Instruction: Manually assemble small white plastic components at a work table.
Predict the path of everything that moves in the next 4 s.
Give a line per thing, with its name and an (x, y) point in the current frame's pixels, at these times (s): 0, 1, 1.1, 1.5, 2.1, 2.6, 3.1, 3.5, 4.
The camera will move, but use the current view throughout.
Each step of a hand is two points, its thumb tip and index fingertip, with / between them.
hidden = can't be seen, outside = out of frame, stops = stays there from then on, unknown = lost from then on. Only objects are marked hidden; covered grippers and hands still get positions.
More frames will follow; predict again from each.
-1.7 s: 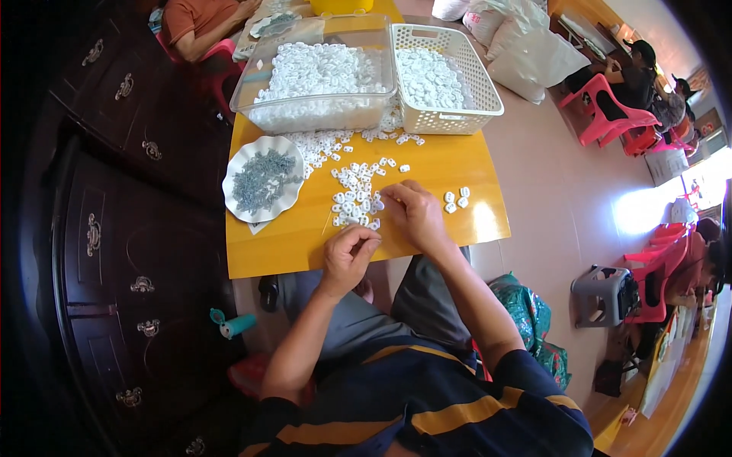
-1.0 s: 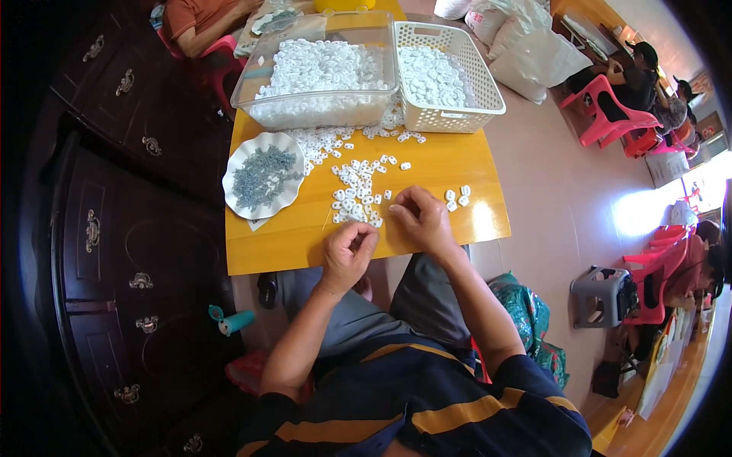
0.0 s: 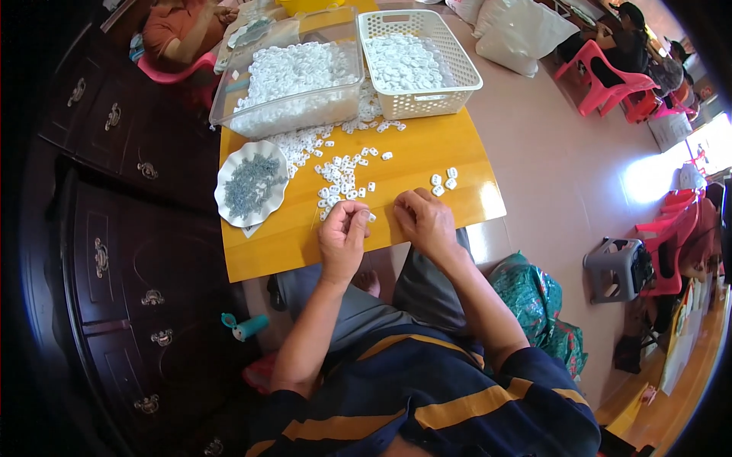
small white plastic piece: (371, 216) (405, 236) (406, 239) (405, 241) (402, 240) (400, 240) (401, 239) (415, 228) (422, 222)
white oval plastic shell with two holes: (389, 213) (399, 209) (399, 209) (399, 209) (399, 209) (399, 209) (399, 209) (399, 209) (404, 205)
left hand: (364, 210)/(365, 210) (385, 231)/(389, 231) (387, 232)/(392, 233) (391, 239)/(393, 238) (391, 238)/(391, 238) (393, 238)/(393, 240) (392, 236)/(392, 239) (386, 219)/(384, 201) (395, 209)/(395, 201)
right hand: (400, 210)/(402, 205) (407, 236)/(408, 235) (408, 238)/(408, 237) (407, 241)/(406, 238) (404, 242)/(404, 238) (402, 243)/(403, 241) (402, 241)/(404, 240) (416, 230)/(416, 228) (425, 223)/(423, 221)

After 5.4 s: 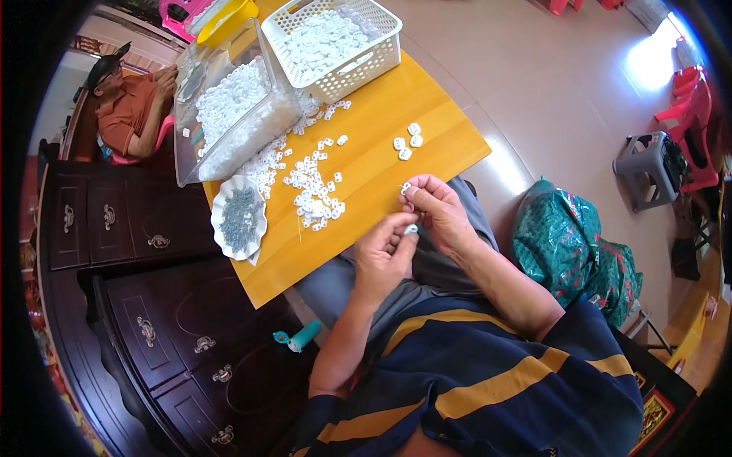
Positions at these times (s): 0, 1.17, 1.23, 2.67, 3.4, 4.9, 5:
small white plastic piece: (406, 189) (389, 216) (389, 216) (391, 218) (392, 218) (386, 221) (385, 223)
white oval plastic shell with two holes: (411, 230) (374, 221) (374, 221) (377, 221) stops
left hand: (413, 233)/(413, 219) (383, 227)/(372, 212) (383, 227)/(372, 212) (384, 229)/(377, 214) (385, 229)/(377, 213) (388, 229)/(383, 216) (388, 230)/(384, 217)
right hand: (411, 188)/(408, 186) (393, 218)/(390, 214) (393, 218)/(390, 215) (396, 220)/(393, 218) (395, 221)/(392, 219) stops

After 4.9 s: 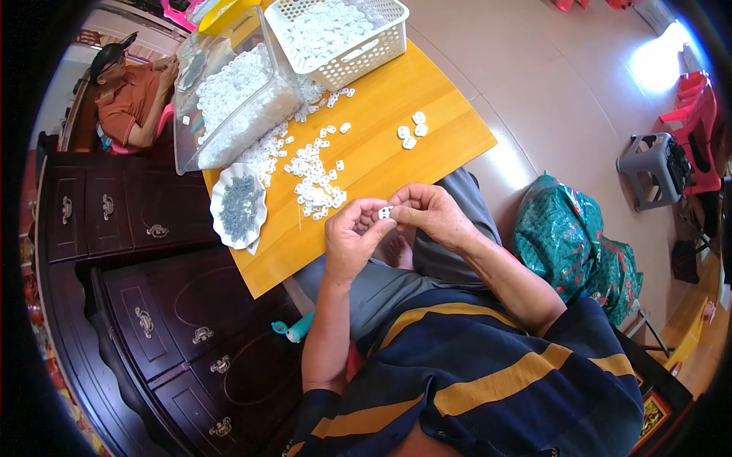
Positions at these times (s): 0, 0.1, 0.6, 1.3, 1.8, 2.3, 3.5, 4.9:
small white plastic piece: (388, 211) (386, 213) (389, 203) (393, 210) hidden hidden (414, 158) (414, 158)
left hand: (390, 219)/(385, 206) (390, 220)/(386, 207) (398, 207)/(385, 186) (399, 211)/(391, 195) (401, 214)/(392, 199) (334, 208)/(318, 189) (350, 190)/(340, 173) (231, 219)/(229, 216)
right hand: (393, 211)/(391, 210) (392, 210)/(389, 211) (398, 197)/(392, 201) (398, 197)/(394, 209) (403, 200)/(399, 212) (426, 153)/(430, 155) (425, 142)/(431, 142) (427, 143)/(433, 143)

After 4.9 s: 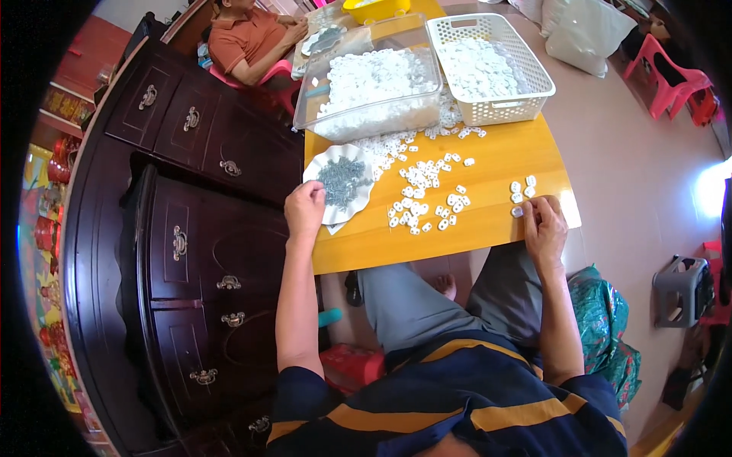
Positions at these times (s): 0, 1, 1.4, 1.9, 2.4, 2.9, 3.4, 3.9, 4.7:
left hand: (321, 191)/(320, 188) (313, 180)/(317, 175) (364, 178)/(359, 175) (361, 166)/(358, 163) (377, 184)/(370, 178) (371, 220)/(368, 213) (378, 216)/(373, 216) (427, 200)/(425, 201) (361, 180)/(356, 166)

